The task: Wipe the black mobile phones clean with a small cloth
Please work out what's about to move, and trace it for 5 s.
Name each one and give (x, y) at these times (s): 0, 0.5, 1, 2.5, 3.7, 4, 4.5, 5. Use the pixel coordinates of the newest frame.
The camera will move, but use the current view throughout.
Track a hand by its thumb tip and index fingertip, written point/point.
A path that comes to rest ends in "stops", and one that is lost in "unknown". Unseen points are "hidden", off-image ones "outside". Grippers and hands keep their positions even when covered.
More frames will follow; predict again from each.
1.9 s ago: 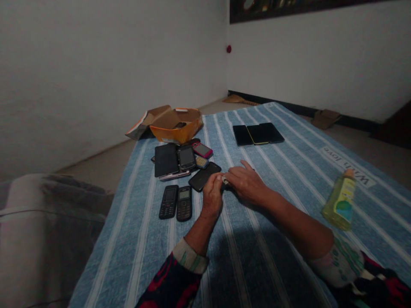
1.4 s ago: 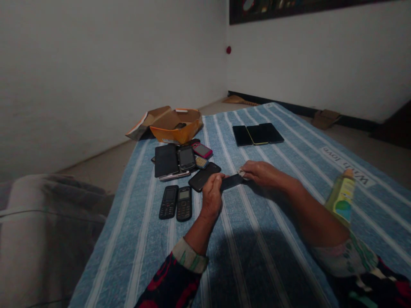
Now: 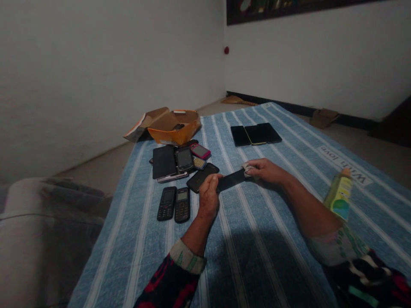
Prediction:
black smartphone: (231, 181) (231, 180) (227, 179) (220, 172) (223, 175) (224, 176) (221, 181) (222, 178)
small white cloth: (247, 170) (243, 165) (226, 171) (230, 171) (233, 168) (230, 170) (217, 175) (221, 171)
left hand: (216, 176)/(222, 178) (215, 175)/(220, 177) (220, 172)/(223, 177) (211, 170)/(215, 167) unknown
right hand: (246, 173)/(246, 176) (241, 167)/(239, 167) (228, 171)/(225, 177) (227, 172)/(228, 176) (236, 168)/(233, 171) (233, 171)/(230, 173) (216, 179)/(216, 174) (223, 173)/(221, 173)

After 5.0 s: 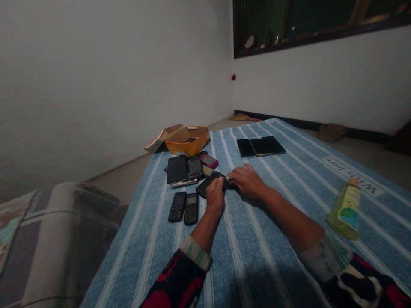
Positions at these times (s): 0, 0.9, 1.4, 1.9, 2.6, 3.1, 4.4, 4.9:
black smartphone: (229, 185) (229, 184) (233, 182) (229, 185) (236, 181) (237, 180) (231, 180) (228, 180)
small white cloth: (228, 179) (227, 178) (239, 175) (227, 179) (250, 172) (253, 175) (231, 169) (231, 167)
right hand: (230, 180)/(229, 180) (230, 180)/(227, 180) (242, 177)/(240, 180) (231, 180)/(229, 178) (251, 175)/(252, 180) (252, 178)/(254, 180) (231, 172)/(228, 173) (231, 168)/(226, 168)

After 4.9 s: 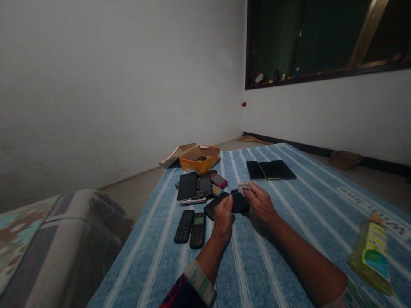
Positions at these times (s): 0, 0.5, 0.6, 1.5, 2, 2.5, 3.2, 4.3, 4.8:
black smartphone: (239, 201) (233, 200) (232, 200) (221, 196) (217, 195) (219, 195) (224, 198) (240, 203) (245, 202)
small white cloth: (243, 188) (238, 198) (238, 199) (241, 213) (260, 186) (287, 182) (265, 202) (246, 199) outside
left hand: (232, 195)/(236, 200) (225, 191)/(231, 193) (224, 191)/(230, 192) (204, 186)/(213, 182) (202, 187)/(211, 183) (204, 188)/(214, 185) (212, 188)/(220, 185) (237, 195)/(235, 196) (233, 193)/(232, 196)
right hand: (243, 189)/(237, 189) (238, 198)/(237, 203) (237, 199)/(237, 204) (237, 193)/(234, 200) (268, 176)/(261, 180) (284, 174)/(276, 178) (267, 187)/(267, 196) (251, 204)/(248, 202) (211, 290)/(211, 299)

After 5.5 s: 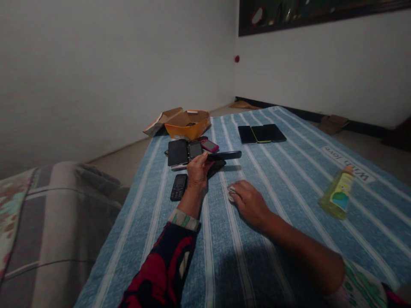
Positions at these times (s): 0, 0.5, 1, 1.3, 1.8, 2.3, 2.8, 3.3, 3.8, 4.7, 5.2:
black smartphone: (222, 156) (224, 143) (229, 139) (236, 147) (240, 156) (241, 161) (237, 165) (234, 167) (240, 162) (236, 163) (234, 160)
small white cloth: (231, 194) (205, 232) (208, 225) (219, 199) (272, 160) (260, 160) (246, 160) (234, 164) (255, 161) stops
left hand: (208, 152)/(208, 156) (208, 134)/(208, 139) (212, 129)/(212, 133) (221, 137)/(218, 143) (225, 149)/(223, 154) (228, 154)/(228, 160) (230, 158)/(232, 163) (230, 160)/(231, 166) (228, 158)/(226, 169) (225, 157)/(225, 163) (222, 154)/(222, 159)
right hand: (230, 195)/(226, 198) (213, 239)/(200, 233) (218, 227)/(203, 231) (224, 199)/(213, 201) (273, 161)/(269, 161) unknown

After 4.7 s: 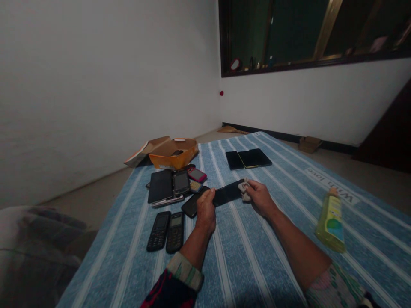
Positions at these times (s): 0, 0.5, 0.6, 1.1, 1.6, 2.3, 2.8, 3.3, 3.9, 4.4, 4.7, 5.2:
black smartphone: (228, 193) (226, 190) (227, 189) (229, 185) (228, 190) (228, 199) (231, 193) (233, 190) (230, 192) (226, 196) (226, 195) (230, 192)
small white cloth: (245, 191) (245, 190) (245, 189) (238, 194) (234, 194) (228, 194) (238, 189) (246, 181) (238, 188) (229, 194) (230, 193) (242, 187)
left hand: (216, 188)/(217, 194) (213, 185)/(213, 190) (212, 185)/(213, 191) (219, 188)/(219, 192) (216, 186)/(221, 183) (224, 193)/(226, 195) (224, 192)/(228, 198) (223, 191)/(225, 198) (223, 190)/(225, 198) (221, 190)/(223, 200) stops
right hand: (242, 186)/(240, 187) (243, 182)/(240, 183) (243, 182)/(241, 182) (236, 187)/(234, 185) (239, 191)/(233, 192) (230, 194)/(229, 194) (238, 189)/(236, 188) (248, 183)/(240, 178) (239, 186)/(234, 186) (232, 192)/(225, 189) (232, 190)/(227, 190) (244, 182)/(237, 181)

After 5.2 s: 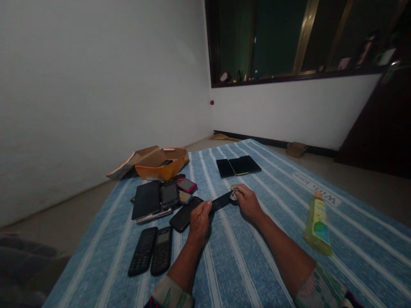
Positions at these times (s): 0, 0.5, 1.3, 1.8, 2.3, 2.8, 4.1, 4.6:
black smartphone: (222, 202) (216, 206) (217, 204) (219, 202) (220, 201) (220, 203) (228, 208) (228, 208)
small white cloth: (234, 196) (218, 204) (223, 202) (230, 197) (234, 194) (232, 194) (238, 204) (238, 205)
left hand: (211, 201)/(212, 212) (212, 201)/(214, 211) (212, 201)/(215, 209) (211, 200)/(212, 210) (211, 200)/(211, 210) (210, 201)/(214, 202) (219, 206)/(221, 214) (218, 207)/(221, 214)
right hand: (236, 191)/(229, 190) (223, 201)/(217, 198) (222, 199)/(220, 199) (229, 193)/(226, 194) (234, 192)/(229, 191) (231, 190)/(227, 192) (235, 203)/(233, 202) (234, 204)/(233, 202)

